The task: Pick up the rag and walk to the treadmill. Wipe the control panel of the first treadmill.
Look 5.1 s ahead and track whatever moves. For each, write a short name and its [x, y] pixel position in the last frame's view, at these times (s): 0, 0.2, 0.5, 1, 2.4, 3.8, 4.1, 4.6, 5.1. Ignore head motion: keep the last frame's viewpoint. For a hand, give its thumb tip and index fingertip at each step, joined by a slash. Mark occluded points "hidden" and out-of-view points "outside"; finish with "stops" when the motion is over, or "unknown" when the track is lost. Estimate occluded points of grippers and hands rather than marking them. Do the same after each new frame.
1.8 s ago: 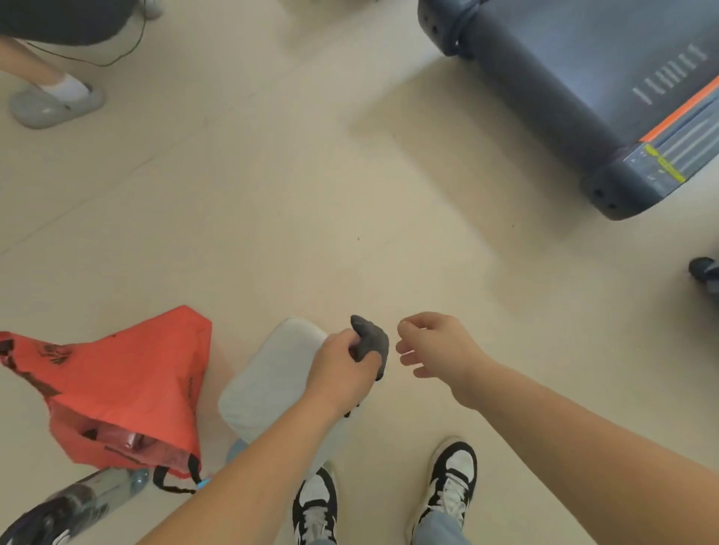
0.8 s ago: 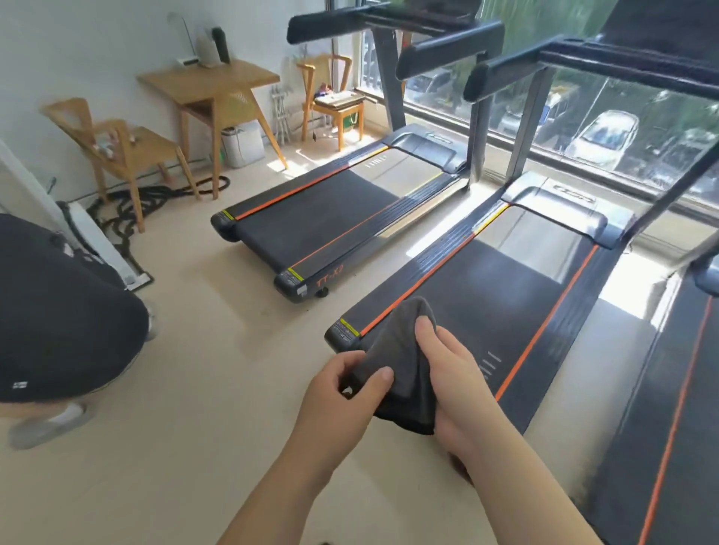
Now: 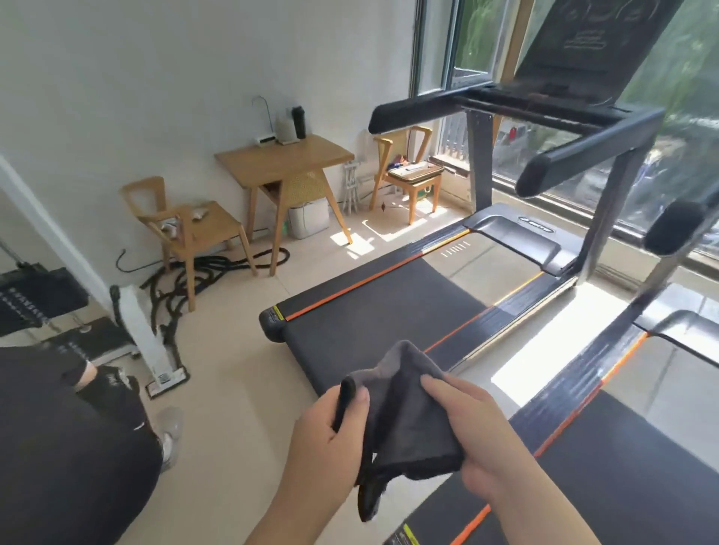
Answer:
dark gray rag: [402, 418] [363, 312] [368, 216] [412, 198] [508, 35] outside [568, 10] [561, 0] [566, 1]
left hand: [364, 387]/[369, 431] [343, 304]/[352, 286] [361, 224]/[368, 203] [422, 183]/[427, 178] [508, 14]/[513, 25] [574, 4]/outside [570, 23]/[577, 5] [559, 13]/outside [562, 14]/outside
right hand: [423, 383]/[406, 390] [379, 294]/[363, 295] [378, 211]/[367, 211] [438, 160]/[422, 173] [524, 21]/[520, 32] outside stops

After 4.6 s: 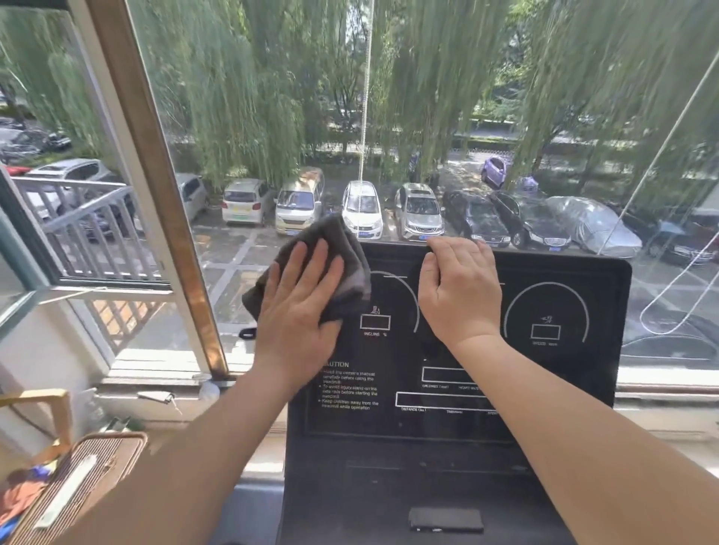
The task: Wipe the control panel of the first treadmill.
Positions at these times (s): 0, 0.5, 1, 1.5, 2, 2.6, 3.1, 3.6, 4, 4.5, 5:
dark gray rag: [317, 275] [333, 276] [344, 290] [349, 338] [352, 351] [360, 257] [430, 319] [390, 318] [424, 355] [466, 329] [504, 313]
left hand: [333, 312]/[335, 256] [342, 314]/[357, 259] [334, 323]/[371, 276] [320, 363]/[369, 333] [321, 385]/[371, 346] [380, 296]/[379, 237] [411, 360]/[452, 312] [375, 363]/[404, 309] [407, 396]/[444, 350] [437, 365]/[490, 327] [479, 346]/[532, 311]
right hand: [435, 255]/[433, 241] [434, 256]/[436, 241] [437, 256]/[436, 243] [439, 256]/[435, 241] [439, 260]/[436, 241] [533, 256]/[532, 242] [549, 265]/[530, 249] [545, 262]/[534, 251] [546, 262]/[536, 250] [548, 265]/[535, 249] [616, 267]/[589, 248]

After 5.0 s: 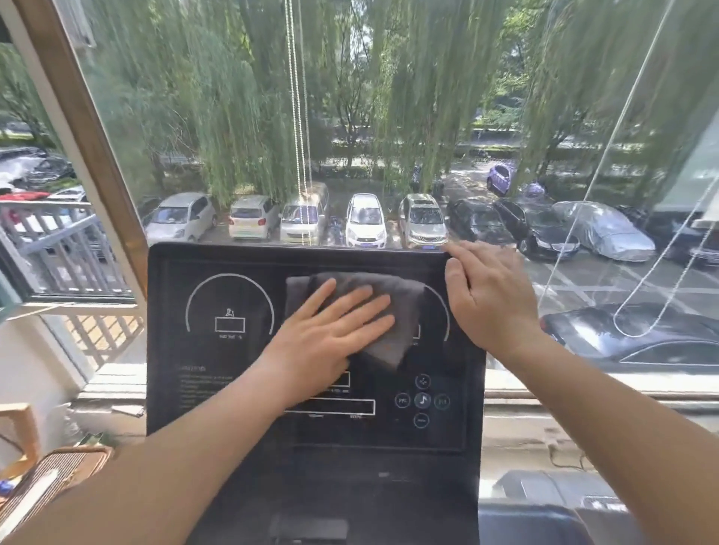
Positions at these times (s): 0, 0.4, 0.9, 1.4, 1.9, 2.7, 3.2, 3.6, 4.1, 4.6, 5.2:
dark gray rag: [359, 312] [430, 348] [439, 388] [440, 403] [450, 471] [384, 442] [444, 485] [362, 468] [462, 320] [470, 297] [434, 461]
left hand: [338, 348]/[383, 309] [405, 370]/[452, 357] [413, 405]/[455, 406] [420, 419]/[455, 419] [434, 502]/[469, 493] [356, 469]/[391, 454] [440, 506]/[468, 491] [358, 505]/[366, 467] [455, 347]/[470, 315] [449, 321]/[475, 291] [435, 495]/[458, 473]
right hand: [454, 261]/[447, 244] [479, 256]/[457, 248] [473, 257]/[457, 247] [468, 266]/[460, 247] [462, 279]/[468, 245] [476, 413]/[467, 431] [479, 415]/[478, 433] [473, 413]/[462, 408] [475, 412]/[463, 402] [485, 422]/[464, 402] [474, 421]/[459, 431]

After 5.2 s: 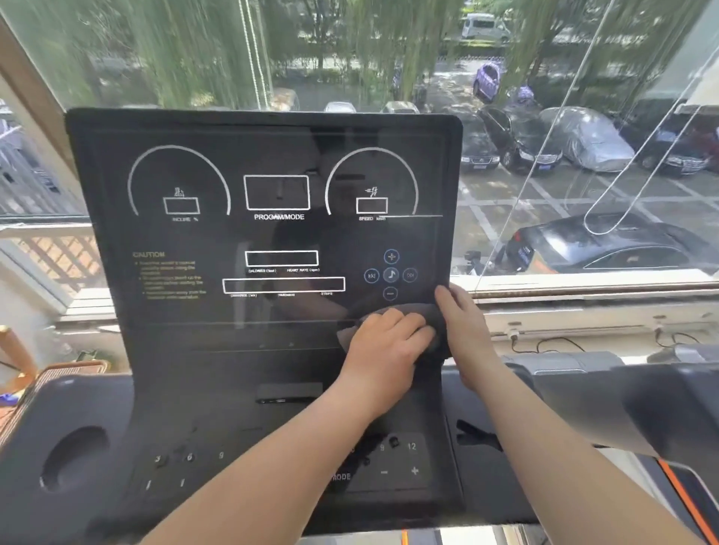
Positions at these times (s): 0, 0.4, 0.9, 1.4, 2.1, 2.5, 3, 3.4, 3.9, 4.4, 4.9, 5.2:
dark gray rag: [402, 328] [338, 344] [333, 344] [243, 344] [348, 338] [396, 347] [262, 347] [173, 349] [295, 346] [204, 346] [218, 314] [194, 333]
left hand: [403, 353]/[424, 337] [326, 375]/[345, 345] [343, 371]/[346, 349] [249, 357]/[252, 343] [356, 360]/[351, 344] [387, 379]/[398, 351] [257, 371]/[266, 352] [160, 383]/[169, 353] [291, 379]/[303, 355] [186, 379]/[216, 346] [192, 341]/[217, 315] [158, 371]/[192, 340]
right hand: [440, 292]/[426, 301] [417, 320]/[420, 294] [416, 320]/[428, 288] [418, 325]/[425, 291] [443, 322]/[430, 287] [446, 321]/[433, 291] [393, 350]/[401, 321] [265, 384]/[239, 374] [326, 367]/[321, 350] [313, 365]/[299, 355] [319, 352]/[301, 339] [314, 370]/[300, 353]

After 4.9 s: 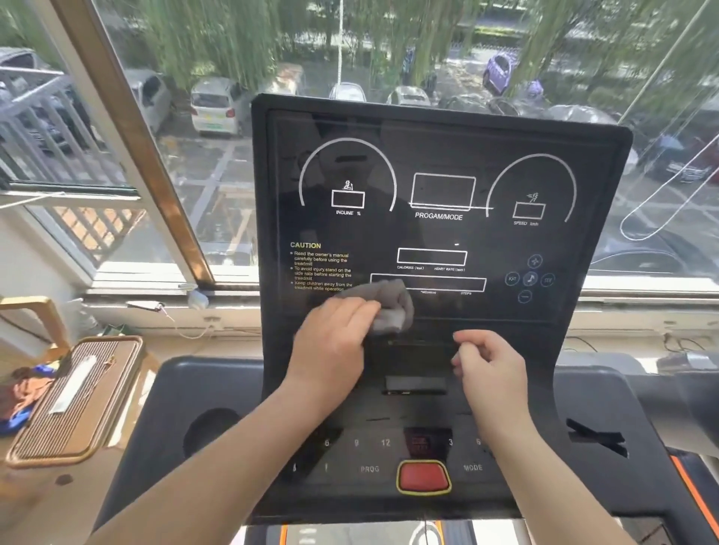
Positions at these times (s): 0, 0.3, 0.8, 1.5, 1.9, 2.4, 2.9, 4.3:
dark gray rag: [371, 308] [352, 326] [443, 345] [413, 338] [396, 350] [383, 353] [293, 358] [292, 409]
left hand: [348, 333]/[367, 309] [323, 361]/[348, 332] [433, 368]/[445, 360] [389, 345]/[404, 327] [408, 345]/[426, 337] [410, 348]/[419, 351] [277, 370]/[300, 349] [226, 416]/[226, 443]
right hand: [471, 351]/[455, 338] [462, 367]/[448, 350] [492, 370]/[482, 356] [441, 355]/[431, 335] [465, 362]/[452, 350] [465, 361]/[452, 345] [392, 391]/[377, 378] [298, 451]/[297, 419]

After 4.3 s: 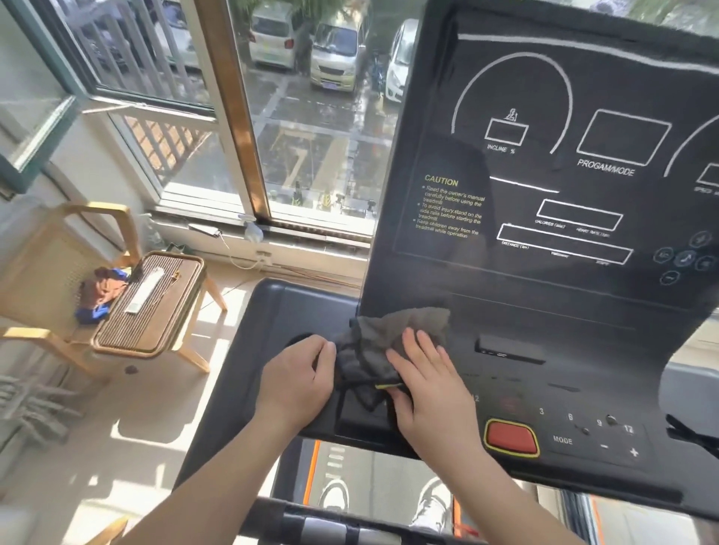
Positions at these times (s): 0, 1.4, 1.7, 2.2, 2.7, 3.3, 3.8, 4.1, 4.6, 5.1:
dark gray rag: [388, 348] [380, 394] [380, 401] [408, 384] [395, 377] [423, 377] [542, 400] [593, 406] [617, 397] [620, 451]
left hand: [327, 343]/[325, 367] [339, 346]/[331, 363] [338, 347]/[330, 362] [364, 338]/[365, 343] [367, 337]/[365, 345] [373, 342]/[369, 347] [431, 365]/[435, 372] [539, 404]/[551, 413] [606, 442]/[613, 447] [612, 465]/[621, 473]
right hand: [394, 388]/[389, 359] [416, 405]/[392, 377] [414, 426]/[396, 397] [414, 433]/[423, 413] [406, 428]/[417, 415] [427, 420]/[436, 384] [557, 443]/[555, 427] [625, 450]/[615, 431] [640, 426]/[643, 414] [641, 477]/[625, 457]

